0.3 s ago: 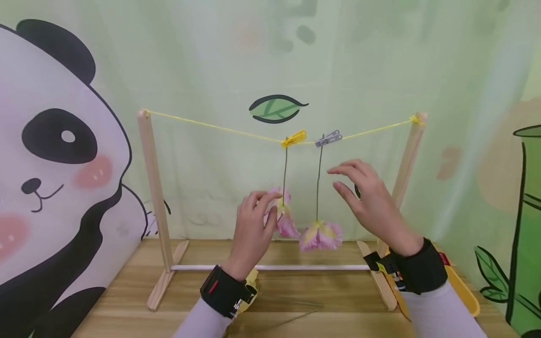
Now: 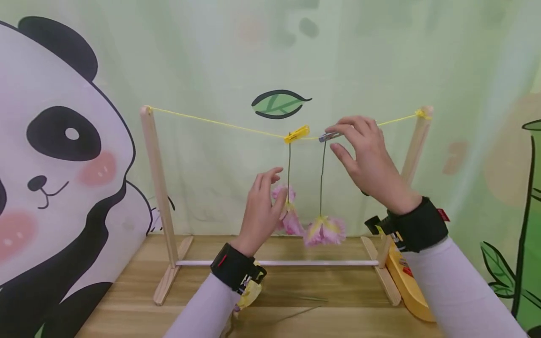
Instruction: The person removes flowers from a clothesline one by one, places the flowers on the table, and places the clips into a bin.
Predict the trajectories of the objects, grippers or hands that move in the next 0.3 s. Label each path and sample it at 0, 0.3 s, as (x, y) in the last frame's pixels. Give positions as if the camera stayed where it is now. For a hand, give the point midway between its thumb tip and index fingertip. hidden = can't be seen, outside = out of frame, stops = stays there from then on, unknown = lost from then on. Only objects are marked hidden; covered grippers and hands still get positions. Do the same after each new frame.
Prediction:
right hand: (321, 143) (312, 129)

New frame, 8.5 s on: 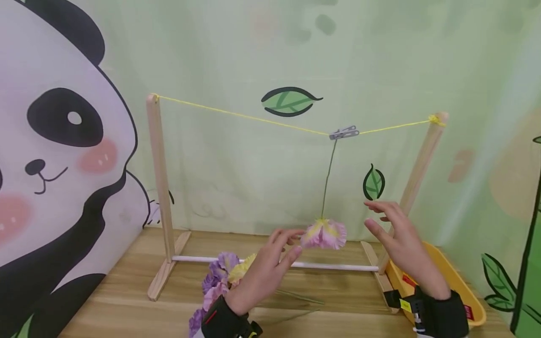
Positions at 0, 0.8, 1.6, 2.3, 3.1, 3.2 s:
left hand: (299, 235) (301, 200) (314, 183) (321, 193) (319, 191) unknown
right hand: (354, 210) (356, 153) (339, 131) (337, 136) (345, 128) unknown

